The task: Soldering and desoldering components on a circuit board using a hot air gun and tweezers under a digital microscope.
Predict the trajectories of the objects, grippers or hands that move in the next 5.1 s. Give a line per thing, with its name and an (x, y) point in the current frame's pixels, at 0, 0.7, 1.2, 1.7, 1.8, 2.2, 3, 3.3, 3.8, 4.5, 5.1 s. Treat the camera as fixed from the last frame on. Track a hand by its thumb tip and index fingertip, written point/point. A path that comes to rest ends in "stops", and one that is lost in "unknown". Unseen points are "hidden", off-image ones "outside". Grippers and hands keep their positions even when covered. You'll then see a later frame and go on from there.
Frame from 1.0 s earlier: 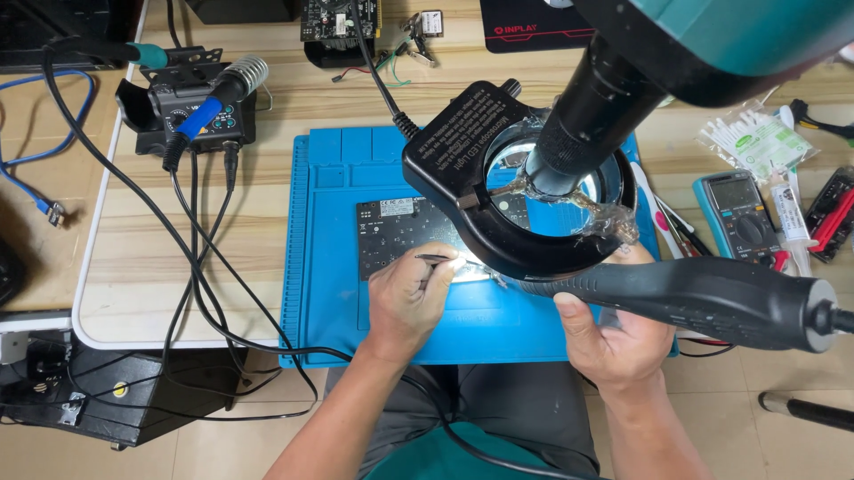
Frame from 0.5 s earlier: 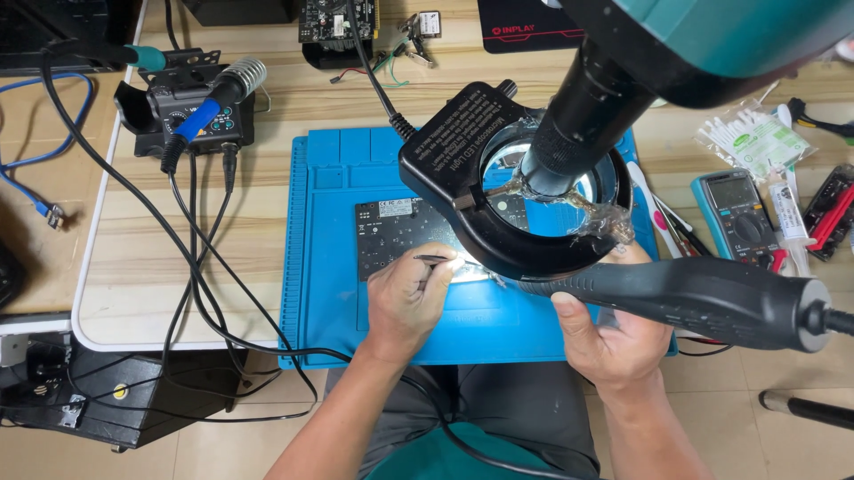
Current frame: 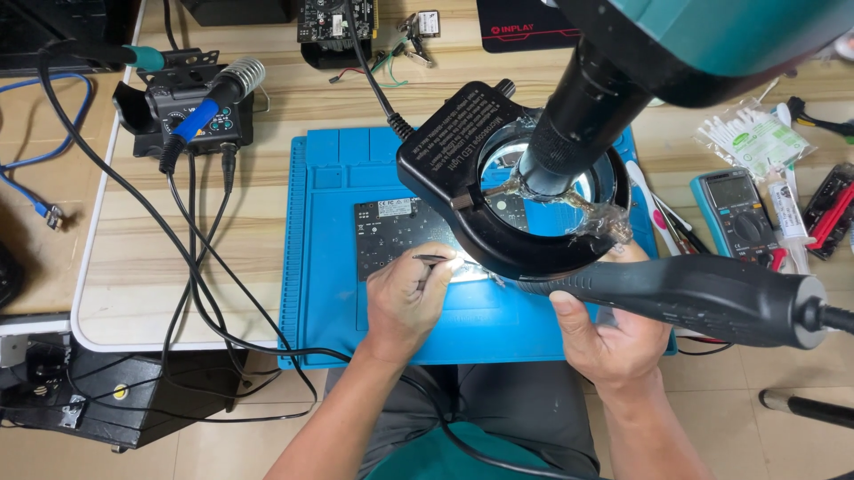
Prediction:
black hot air gun: (667, 291) (667, 291) (667, 292) (668, 291) (669, 292) (668, 289) (672, 290) (669, 292) (711, 320) (633, 304) (623, 301)
left hand: (451, 257)/(455, 255) (451, 257)/(454, 255) (451, 256)/(454, 254) (453, 258)/(455, 254) (453, 258)/(455, 254) (452, 257)/(455, 253) (453, 258)/(456, 253) (452, 259)/(455, 255) (451, 262)/(440, 276) (453, 257)/(456, 256) (453, 257)/(457, 257)
right hand: (559, 289)/(578, 271) (560, 288)/(579, 266) (559, 288)/(589, 247) (560, 287)/(578, 262) (558, 287)/(578, 263) (560, 287)/(578, 262) (559, 285)/(584, 249) (558, 285)/(587, 245) (628, 292)/(686, 252) (593, 256)/(635, 248) (580, 257)/(617, 247)

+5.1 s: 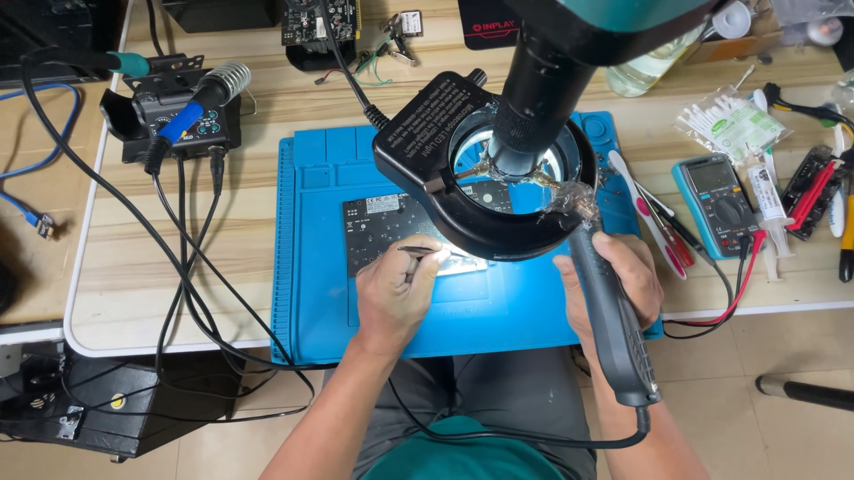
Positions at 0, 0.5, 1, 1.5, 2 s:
left hand: (438, 251)/(442, 250) (439, 250)/(442, 248) (439, 251)/(441, 249) (439, 252)/(442, 250) (434, 255)/(423, 267)

